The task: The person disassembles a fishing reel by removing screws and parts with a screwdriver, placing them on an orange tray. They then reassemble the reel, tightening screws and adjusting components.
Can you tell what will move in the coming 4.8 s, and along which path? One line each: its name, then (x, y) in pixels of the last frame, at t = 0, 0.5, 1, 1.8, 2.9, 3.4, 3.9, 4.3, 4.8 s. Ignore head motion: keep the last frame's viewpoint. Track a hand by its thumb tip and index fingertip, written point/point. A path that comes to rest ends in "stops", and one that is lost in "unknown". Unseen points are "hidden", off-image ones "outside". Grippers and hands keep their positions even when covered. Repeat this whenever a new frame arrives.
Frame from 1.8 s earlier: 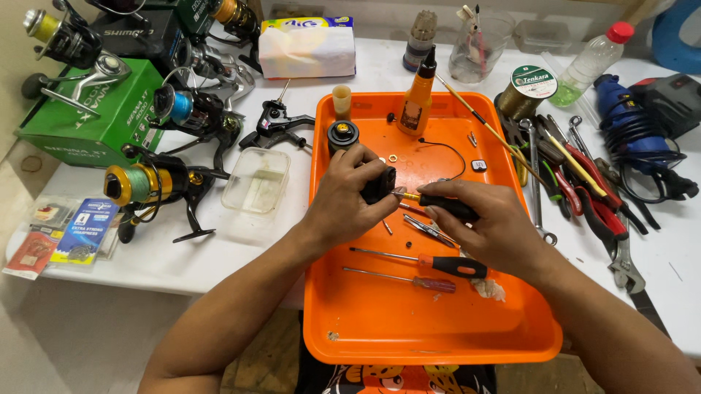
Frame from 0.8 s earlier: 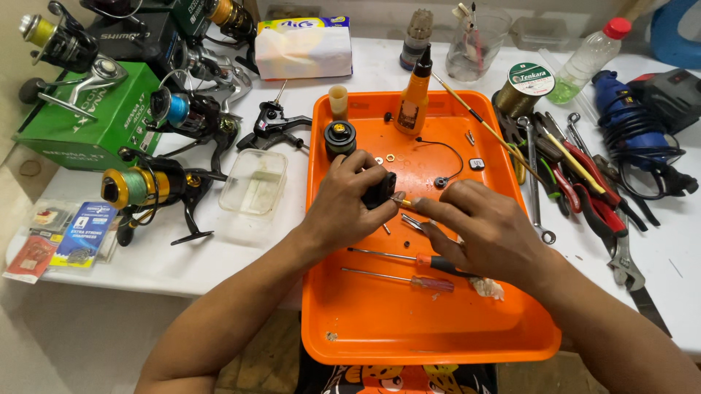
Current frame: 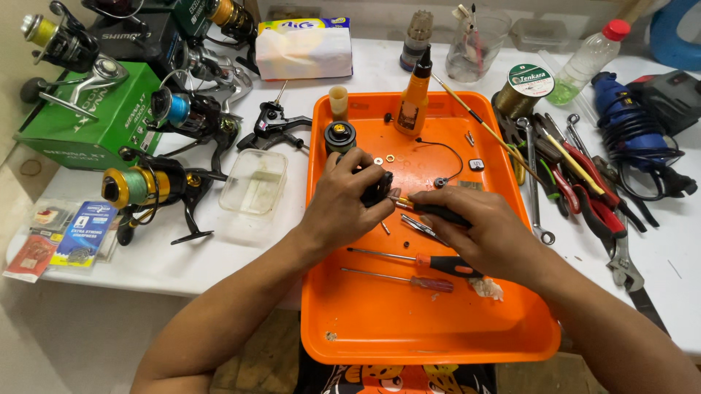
right hand: (423, 217)/(410, 199) (426, 220)/(409, 207) (445, 204)/(421, 194) (432, 217)/(418, 188) (438, 214)/(428, 189) (448, 207)/(431, 185) (459, 197)/(434, 181) (431, 217)/(427, 189) (438, 216)/(435, 176)

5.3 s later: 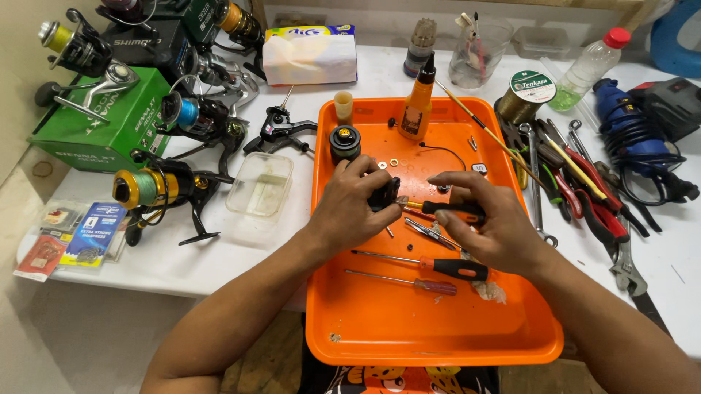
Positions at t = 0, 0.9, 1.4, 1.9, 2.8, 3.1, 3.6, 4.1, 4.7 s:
black fishing reel body: (383, 194) (384, 196) (385, 195) (387, 199) (391, 208) (356, 171) (266, 131) (291, 138) (281, 134)
black and gold screwdriver: (438, 209) (439, 215) (444, 193) (434, 230) (432, 228) (448, 217) (354, 222) (366, 200) (339, 217)
small curved black reel cap: hidden hidden hidden hidden (409, 208) (384, 200) (348, 189) (345, 190) hidden
left hand: (401, 201)/(388, 194) (404, 203)/(388, 196) (409, 200)/(389, 197) (407, 205)/(392, 200) (415, 225)/(402, 206) (385, 176)/(372, 168) (295, 118)/(294, 119) (319, 129)/(315, 131) (310, 124)/(308, 126)
right hand: (441, 215)/(432, 184) (435, 217)/(428, 197) (453, 190)/(429, 177) (417, 232)/(400, 206) (420, 230)/(414, 226) (434, 223)/(425, 213) (353, 226)/(343, 218) (358, 206)/(355, 202) (336, 226)/(330, 216)

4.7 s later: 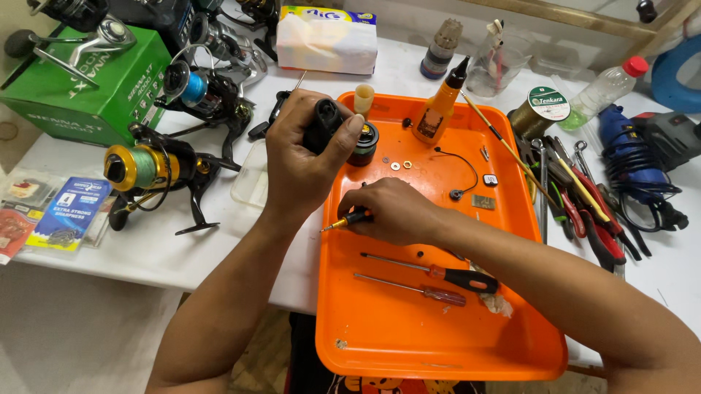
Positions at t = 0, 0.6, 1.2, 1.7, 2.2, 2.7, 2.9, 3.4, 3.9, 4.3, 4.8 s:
black fishing reel body: (322, 125) (387, 168) (413, 199) (416, 197) (420, 205) (420, 206) (420, 207) (422, 205) (419, 205) (415, 205) (412, 205)
black and gold screwdriver: (355, 217) (465, 190) (473, 236) (471, 235) (461, 232) (462, 229) (463, 230) (476, 228) (483, 238) (497, 238) (500, 229)
left hand: (357, 118)/(351, 119) (422, 194)/(407, 164) (427, 222)/(431, 191) (428, 221)/(435, 190) (435, 182)/(428, 200) (438, 184)/(426, 204) (434, 183)/(425, 205) (438, 184)/(427, 206) (434, 178)/(430, 200) (428, 175)/(434, 204) (425, 177)/(435, 204)
right hand: (350, 226)/(345, 215) (434, 186)/(419, 177) (438, 212)/(444, 194) (441, 211)/(442, 192) (429, 215)/(437, 197) (427, 216)/(436, 199) (429, 216)/(435, 201) (436, 214)/(442, 210) (440, 221)/(449, 221) (454, 222)/(463, 219) (456, 218)/(464, 217)

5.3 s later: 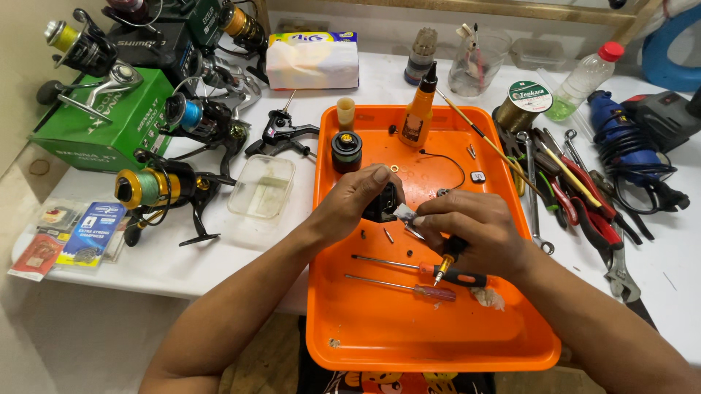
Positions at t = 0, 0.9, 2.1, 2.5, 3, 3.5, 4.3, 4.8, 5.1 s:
black fishing reel body: (381, 204) (382, 209) (378, 197) (369, 186) (345, 165) (347, 176) (376, 198) stops
black and gold screwdriver: (453, 248) (457, 239) (452, 198) (457, 191) (391, 229) (374, 245) (444, 216) (448, 214) (450, 212)
small black and silver plate: (403, 211) (404, 214) (411, 208) (415, 200) (380, 221) (349, 240) stops
left hand: (386, 173)/(404, 202) (396, 186)/(403, 209) (407, 205)/(404, 203) (401, 191)/(400, 184) (373, 155)/(366, 175) (336, 150)/(373, 172) (395, 208)/(403, 201) (395, 208)/(405, 198) (404, 223)/(407, 202)
right hand: (422, 216)/(424, 229) (421, 215)/(423, 219) (418, 197)/(419, 209) (424, 187)/(423, 195) (385, 236)/(382, 222) (364, 248)/(363, 232) (430, 222)/(425, 208) (440, 223)/(437, 205) (443, 220)/(446, 207)

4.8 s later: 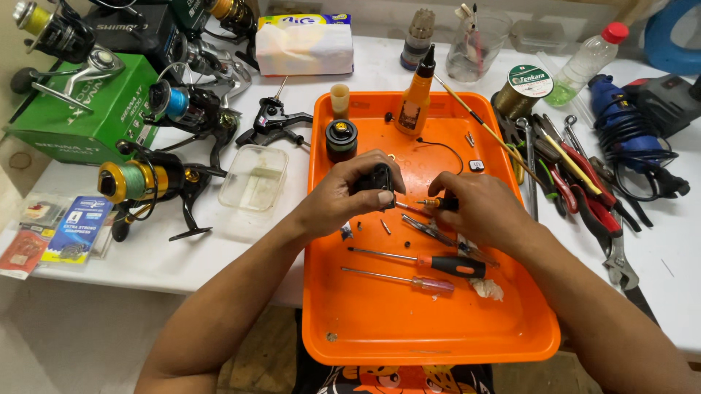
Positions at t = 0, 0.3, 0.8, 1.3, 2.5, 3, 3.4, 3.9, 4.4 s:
black fishing reel body: (375, 184) (375, 186) (382, 193) (382, 194) (389, 199) (390, 198) (392, 201) (392, 201) (382, 196)
black and gold screwdriver: (447, 204) (448, 201) hidden hidden (436, 215) stops
metal tweezers: (427, 229) (427, 229) (419, 225) (430, 226) (440, 200) (432, 210) (439, 210) (439, 209) (449, 200)
left hand: (393, 198)/(404, 188) (403, 214)/(406, 191) (409, 230)/(407, 195) (408, 227)/(409, 195) (416, 229)/(407, 200) (418, 228)/(408, 199) (417, 231)/(407, 202) (418, 232)/(409, 204) (412, 222)/(410, 196)
right hand: (438, 212)/(436, 194) (442, 210)/(445, 196) (428, 233)/(432, 221) (425, 226)/(426, 222) (444, 201)/(428, 190) (430, 212)/(424, 201) (423, 211)/(423, 208) (427, 210)/(427, 210) (444, 204)/(441, 196)

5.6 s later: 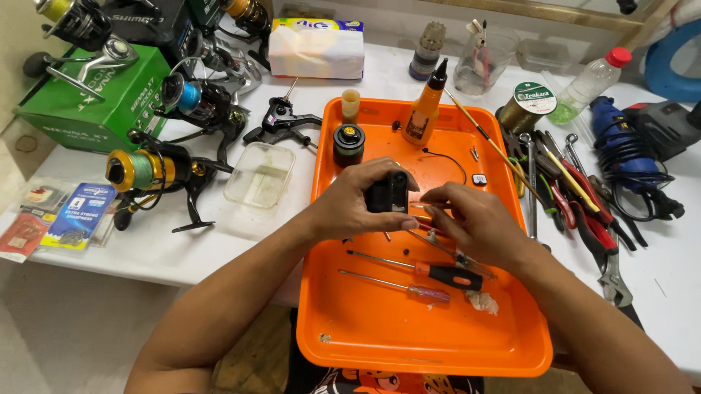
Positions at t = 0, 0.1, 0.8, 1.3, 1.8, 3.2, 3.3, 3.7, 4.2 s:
black fishing reel body: (388, 194) (391, 200) (400, 207) (400, 207) (400, 207) (397, 206) (397, 206) (397, 213) (403, 223)
metal tweezers: (425, 204) (429, 198) (425, 221) (428, 222) (428, 222) (447, 199) (447, 199) (452, 197) hidden
left hand: (415, 226)/(416, 190) (416, 237)/(417, 195) (423, 246)/(422, 197) (424, 235)/(423, 197) (422, 234)/(423, 198) (424, 241)/(426, 202) (425, 241)/(427, 204) (421, 246)/(436, 174) (410, 256)/(432, 175)
right hand: (431, 211)/(425, 201) (433, 203)/(427, 195) (432, 225)/(429, 219) (432, 227)/(429, 219) (430, 227)/(428, 220) (453, 204)/(449, 194) (454, 202)/(448, 194) (443, 213)/(448, 190) (420, 242)/(415, 211)

